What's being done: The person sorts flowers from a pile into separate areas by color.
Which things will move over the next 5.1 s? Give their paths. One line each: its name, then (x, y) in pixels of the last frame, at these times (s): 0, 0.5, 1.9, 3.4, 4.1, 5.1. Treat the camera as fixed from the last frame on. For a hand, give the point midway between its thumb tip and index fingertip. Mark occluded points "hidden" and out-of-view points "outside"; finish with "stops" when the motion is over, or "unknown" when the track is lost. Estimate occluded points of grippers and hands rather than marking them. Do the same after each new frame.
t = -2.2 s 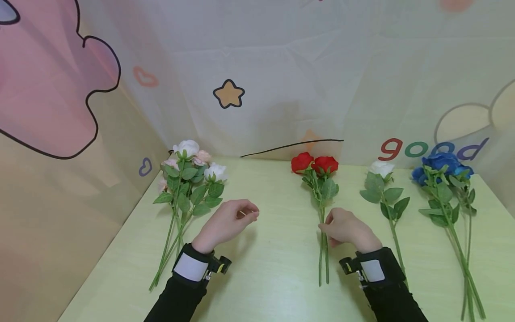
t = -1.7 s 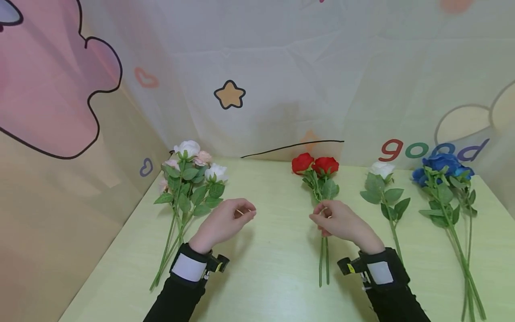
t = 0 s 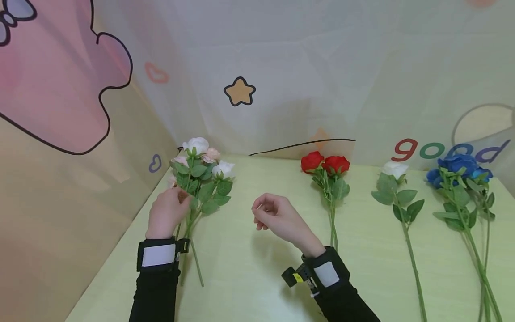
white rose: (192, 186) (192, 186) (192, 194) (242, 168) (255, 171) (260, 182)
left hand: (198, 196) (190, 203) (195, 211) (249, 195) (265, 198) (267, 199)
right hand: (258, 209) (259, 210) (262, 209) (261, 216) (262, 225) (263, 225)

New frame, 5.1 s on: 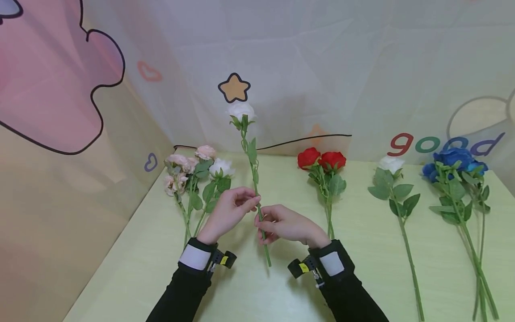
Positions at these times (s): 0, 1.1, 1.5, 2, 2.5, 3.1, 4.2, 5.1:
white rose: (255, 179) (286, 180) (318, 187) (371, 199) (399, 218) (387, 222) stops
left hand: (263, 196) (274, 195) (292, 197) (295, 199) stops
right hand: (260, 223) (287, 221) (319, 227) (374, 242) (396, 249) (401, 243) (385, 230) (389, 233)

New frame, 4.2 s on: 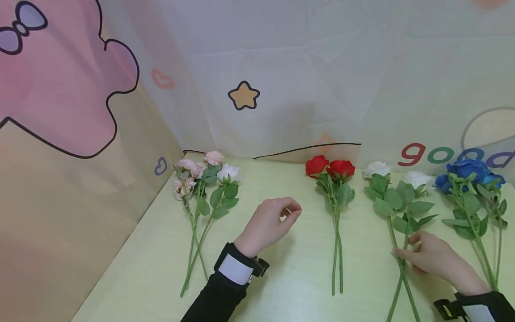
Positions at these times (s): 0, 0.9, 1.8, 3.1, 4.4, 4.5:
left hand: (301, 209) (301, 210) (295, 206) (260, 207) (207, 230) (206, 229)
right hand: (395, 241) (399, 245) (389, 235) (305, 212) (259, 215) (259, 215)

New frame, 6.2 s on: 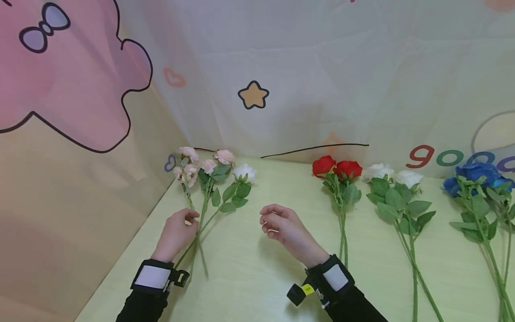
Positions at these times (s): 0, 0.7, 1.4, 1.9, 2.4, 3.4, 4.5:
pink flower sprig: (193, 209) (173, 174) (200, 169) (248, 183) (277, 202) (275, 214) (270, 220)
left hand: (206, 215) (192, 192) (211, 188) (254, 196) (279, 208) (278, 209) (269, 233)
right hand: (265, 212) (268, 211) (272, 209) (300, 209) (320, 209) (317, 213) (317, 214)

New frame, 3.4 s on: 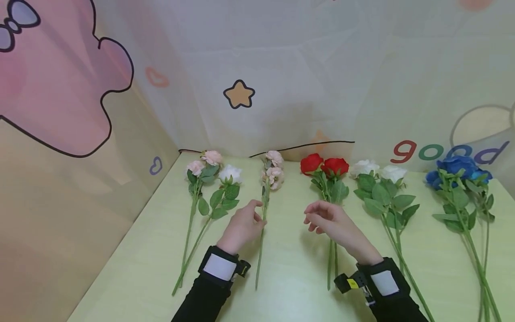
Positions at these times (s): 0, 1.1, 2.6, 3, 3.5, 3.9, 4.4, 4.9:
left hand: (268, 209) (259, 234) (270, 228) (269, 228) (266, 225) (260, 220) (249, 218) (218, 218)
right hand: (306, 211) (306, 212) (329, 227) (325, 226) (323, 216) (316, 211) (308, 209) (284, 208)

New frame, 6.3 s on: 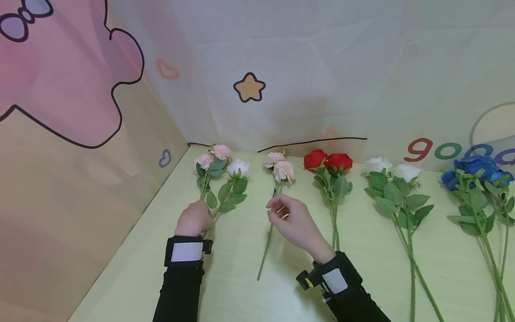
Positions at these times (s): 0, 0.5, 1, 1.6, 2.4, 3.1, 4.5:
white rose: (216, 216) (217, 212) (223, 206) (236, 198) (255, 189) (260, 183) (277, 186)
left hand: (213, 218) (220, 214) (228, 207) (244, 200) (262, 196) (266, 191) (268, 186)
right hand: (272, 207) (274, 206) (280, 204) (283, 203) (277, 209) (266, 221) (278, 217)

